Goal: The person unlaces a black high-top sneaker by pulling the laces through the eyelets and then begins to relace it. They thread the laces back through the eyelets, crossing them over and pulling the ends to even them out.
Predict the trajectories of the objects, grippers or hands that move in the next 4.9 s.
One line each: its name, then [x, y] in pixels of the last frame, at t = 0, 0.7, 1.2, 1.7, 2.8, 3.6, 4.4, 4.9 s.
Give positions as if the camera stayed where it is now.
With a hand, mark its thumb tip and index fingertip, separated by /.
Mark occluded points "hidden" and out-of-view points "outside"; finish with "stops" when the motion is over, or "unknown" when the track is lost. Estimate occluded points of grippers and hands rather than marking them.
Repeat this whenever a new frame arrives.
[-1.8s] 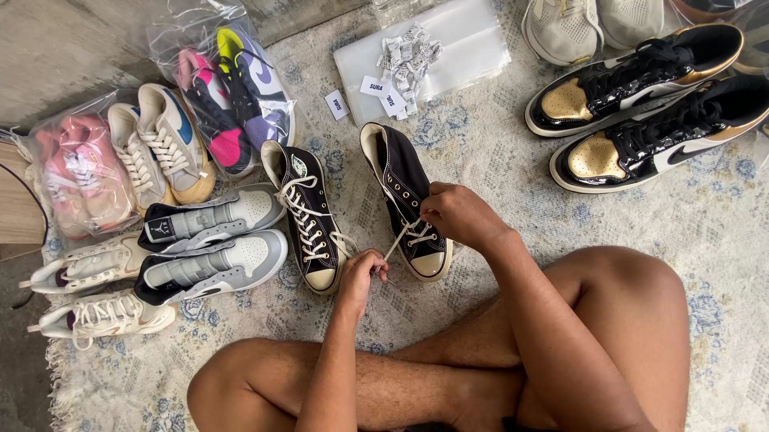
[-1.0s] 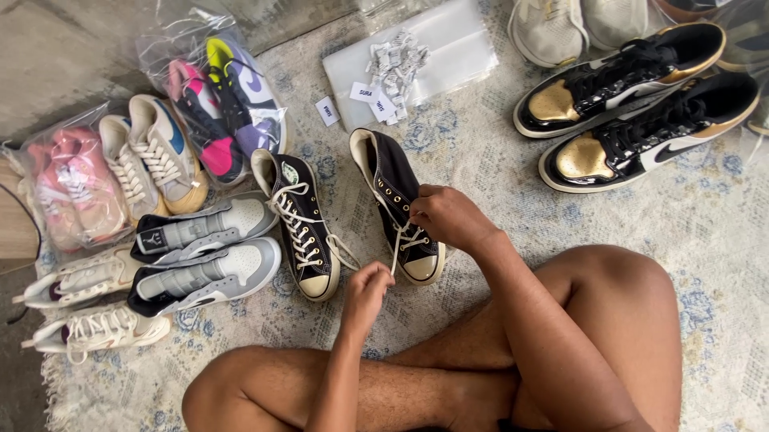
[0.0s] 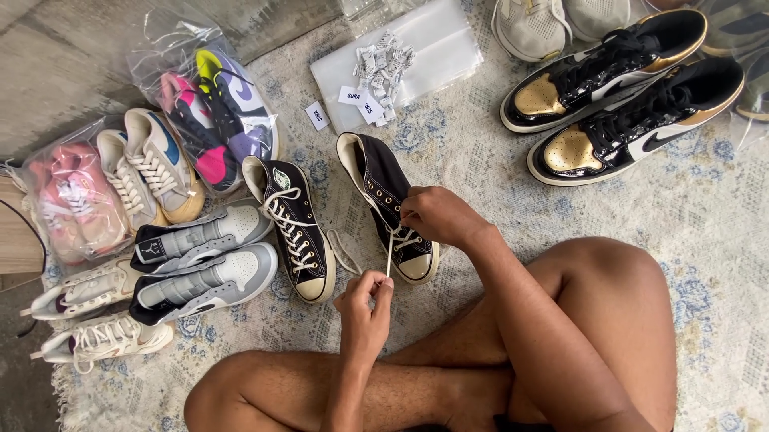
white shoelace: [395, 244] [399, 241] [394, 237] [397, 235] [398, 236] [385, 242] [390, 254] [379, 245]
left hand: [391, 284]/[392, 290] [425, 291]/[425, 285] [355, 293]/[356, 293] [370, 298]/[374, 297] [379, 251]/[397, 244] [341, 259]/[347, 265] [387, 251]/[386, 248] [305, 274]/[311, 276]
right hand: [410, 221]/[408, 223] [428, 224]/[426, 230] [437, 250]/[444, 257] [427, 200]/[435, 214] [436, 183]/[444, 203] [406, 223]/[404, 229] [395, 247]/[395, 251] [409, 228]/[405, 232]

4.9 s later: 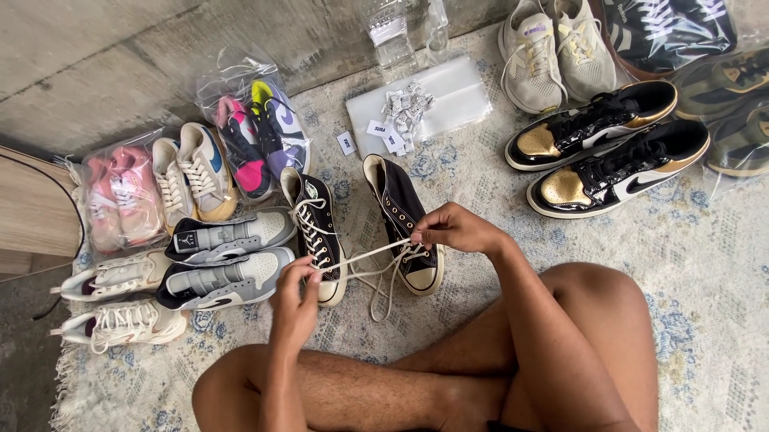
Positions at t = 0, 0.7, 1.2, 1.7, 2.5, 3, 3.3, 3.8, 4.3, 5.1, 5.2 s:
white shoelace: [387, 254] [379, 255] [385, 253] [393, 260] [408, 254] [410, 257] [409, 255] [409, 253] [399, 262] [401, 257] [398, 253]
left hand: [316, 276]/[320, 279] [254, 290]/[252, 277] [275, 309]/[284, 303] [346, 320]/[330, 314] [429, 282]/[424, 264] [413, 286]/[413, 271] [410, 274]/[413, 271] [402, 270]/[404, 272] [399, 261]/[401, 265] [400, 253]/[402, 258] [396, 245]/[398, 252]
right hand: [416, 240]/[411, 244] [414, 250]/[410, 251] [445, 219]/[445, 217] [452, 205]/[455, 203] [424, 271]/[428, 261] [425, 269]/[427, 263] [424, 269]/[420, 265] [437, 248]/[425, 222] [412, 262]/[396, 249] [411, 238]/[423, 216] [410, 236]/[421, 216]

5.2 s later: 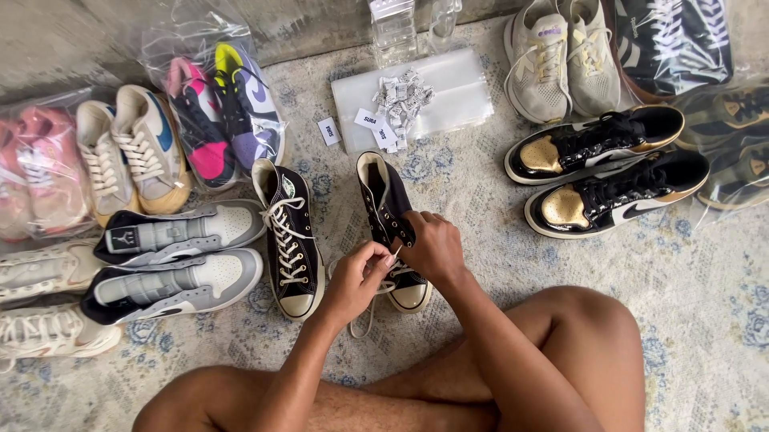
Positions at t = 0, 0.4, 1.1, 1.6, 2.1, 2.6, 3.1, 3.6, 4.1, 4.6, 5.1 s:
white shoelace: [392, 266] [396, 250] [416, 258] [399, 262] [395, 260] [391, 262] [400, 257] [389, 267] [381, 279] [393, 271] [395, 263]
left hand: [390, 258]/[391, 264] [391, 241]/[391, 246] [408, 247]/[410, 245] [389, 241]/[391, 243] [387, 236]/[391, 237] [388, 235]/[392, 243] [396, 258]/[395, 263] [363, 340]/[359, 348] [277, 373]/[286, 367] [316, 316]/[310, 300] [392, 277]/[399, 269]
right hand: [396, 241]/[407, 218] [412, 211]/[418, 205] [425, 211]/[428, 211] [410, 217]/[406, 216] [401, 233]/[392, 210] [399, 236]/[394, 234] [419, 229]/[413, 225] [447, 205]/[443, 199] [445, 217]/[438, 210] [444, 233]/[435, 225] [406, 271]/[402, 263]

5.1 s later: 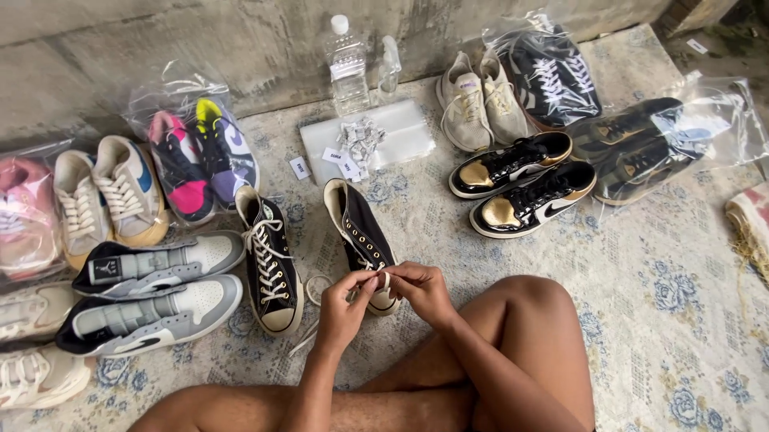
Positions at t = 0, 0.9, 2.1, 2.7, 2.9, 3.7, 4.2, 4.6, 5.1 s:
left hand: [377, 281]/[381, 274] [365, 279]/[369, 278] [391, 277]/[359, 265] [372, 270]/[373, 260] [373, 272]/[372, 261] [372, 272]/[373, 269] [364, 272]/[365, 274] [328, 276]/[330, 275] [329, 287]/[329, 288]
right hand: [387, 277]/[382, 271] [379, 280]/[376, 275] [390, 259]/[387, 255] [397, 256]/[392, 254] [393, 256]/[387, 255] [377, 265]/[382, 260] [376, 261]/[385, 256] [377, 263]/[385, 258] [429, 228]/[424, 234]

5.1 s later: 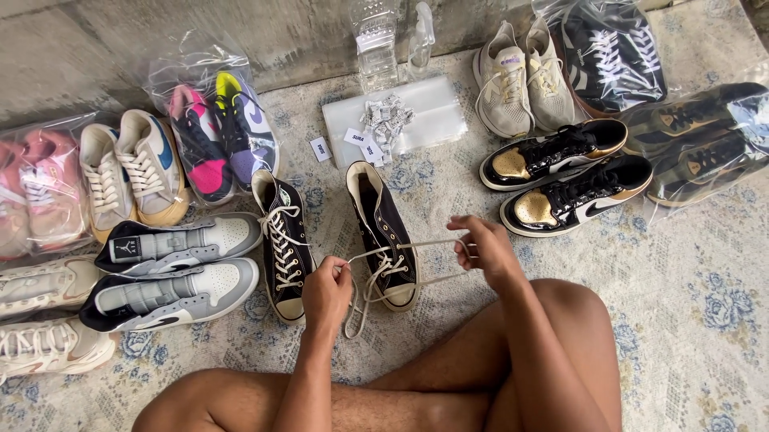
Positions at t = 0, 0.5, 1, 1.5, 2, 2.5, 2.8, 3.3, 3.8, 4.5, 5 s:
left hand: [347, 272]/[347, 273] [350, 274]/[350, 275] [371, 266]/[366, 254] [373, 261]/[371, 259] [369, 263]/[371, 272] [318, 265]/[324, 272] [332, 274]/[336, 280] [343, 281]/[344, 289] [379, 271]/[373, 267] [375, 280]/[371, 284] [380, 288]/[378, 288]
right hand: [455, 221]/[449, 226] [441, 245]/[446, 235] [400, 280]/[406, 271] [397, 279]/[402, 276] [405, 268]/[404, 270] [417, 275]/[421, 281] [430, 257]/[443, 268] [465, 202]/[469, 227] [454, 211]/[463, 234] [456, 213]/[471, 234] [462, 205]/[475, 227]

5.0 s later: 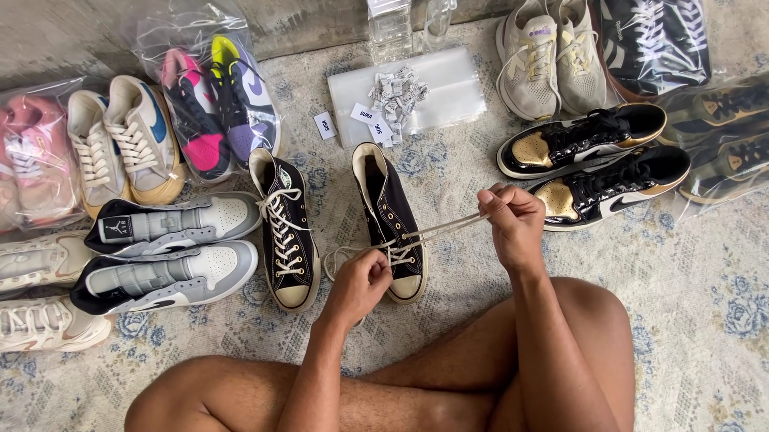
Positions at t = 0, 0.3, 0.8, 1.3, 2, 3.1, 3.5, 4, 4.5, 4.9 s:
white shoelace: [402, 245] [403, 244] [402, 245] [403, 245] [397, 253] [394, 256] [391, 258] [403, 255] [402, 254] [397, 254]
left hand: [387, 273]/[385, 273] [386, 273]/[383, 276] [386, 276]/[384, 280] [383, 273]/[383, 278] [382, 253]/[383, 256] [370, 260]/[364, 254] [379, 240]/[363, 230] [390, 245]/[374, 247] [390, 247]/[372, 245] [383, 234]/[365, 226]
right hand: [482, 191]/[495, 216] [494, 184]/[500, 209] [504, 179]/[506, 205] [516, 176]/[513, 202] [442, 207]/[462, 241] [410, 231]/[423, 213] [402, 237]/[408, 226] [419, 228]/[421, 231] [419, 229]/[417, 235] [412, 240]/[409, 239]

